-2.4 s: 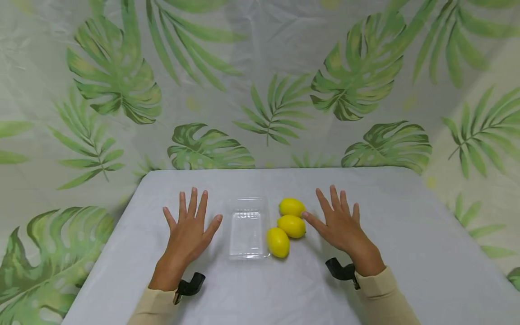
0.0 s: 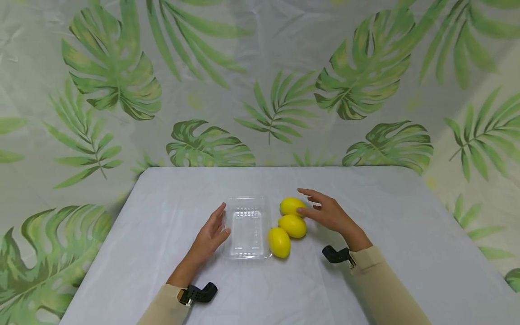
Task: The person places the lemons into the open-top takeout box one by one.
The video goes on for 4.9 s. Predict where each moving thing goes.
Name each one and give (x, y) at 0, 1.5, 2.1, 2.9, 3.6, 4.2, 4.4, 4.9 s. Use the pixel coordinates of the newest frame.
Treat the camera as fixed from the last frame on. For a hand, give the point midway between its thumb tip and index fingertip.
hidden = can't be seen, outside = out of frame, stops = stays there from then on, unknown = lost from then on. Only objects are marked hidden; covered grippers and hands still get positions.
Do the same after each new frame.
yellow lemon: (292, 207) (291, 207) (294, 206) (292, 202) (287, 202) (277, 198) (272, 196) (263, 201)
right hand: (300, 199) (290, 203) (294, 201) (291, 196) (286, 197) (277, 195) (272, 194) (261, 199)

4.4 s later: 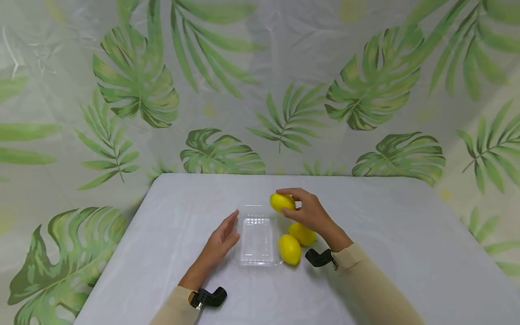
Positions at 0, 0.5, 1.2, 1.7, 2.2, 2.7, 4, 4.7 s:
yellow lemon: (282, 202) (273, 207) (262, 213) (260, 216) (259, 222) (260, 222) (263, 231) (263, 231)
right hand: (282, 201) (272, 205) (261, 212) (258, 215) (257, 222) (259, 220) (266, 224) (278, 225)

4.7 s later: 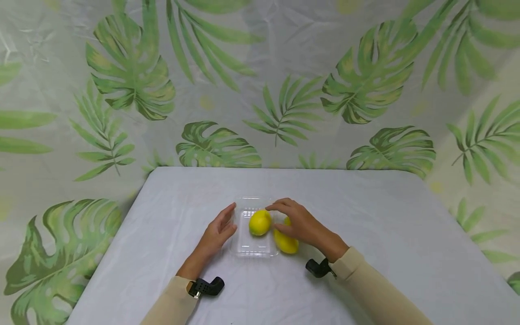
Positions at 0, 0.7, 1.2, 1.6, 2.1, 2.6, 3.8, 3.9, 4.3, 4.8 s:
yellow lemon: (289, 221) (289, 221) (289, 221) (299, 224) (300, 222) (302, 218) (284, 218) (282, 218) (271, 225) (262, 234)
right hand: (274, 217) (291, 217) (298, 221) (296, 224) (296, 224) (299, 218) (283, 218) (281, 218) (271, 224) (261, 234)

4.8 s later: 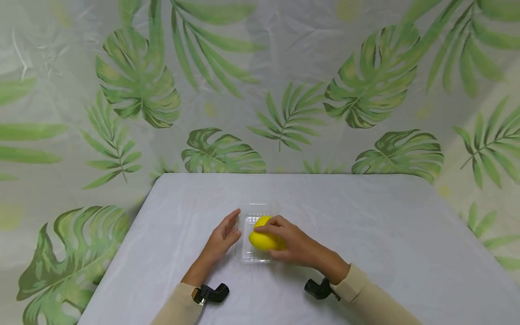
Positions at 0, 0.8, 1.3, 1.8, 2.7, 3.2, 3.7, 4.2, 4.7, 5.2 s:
right hand: (265, 239) (264, 248) (270, 249) (282, 240) (296, 237) (292, 240) stops

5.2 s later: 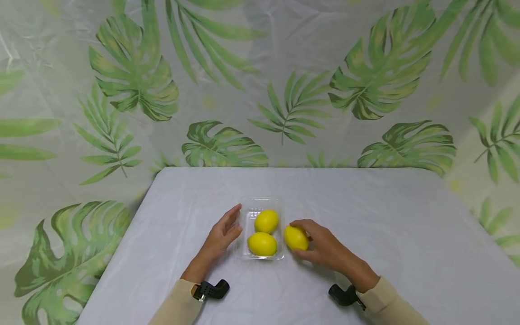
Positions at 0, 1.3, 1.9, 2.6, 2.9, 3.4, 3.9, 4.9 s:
yellow lemon: (296, 238) (297, 219) (284, 211) (263, 208) (258, 208) (253, 211) stops
right hand: (295, 237) (297, 218) (283, 210) (263, 207) (257, 207) (253, 209) stops

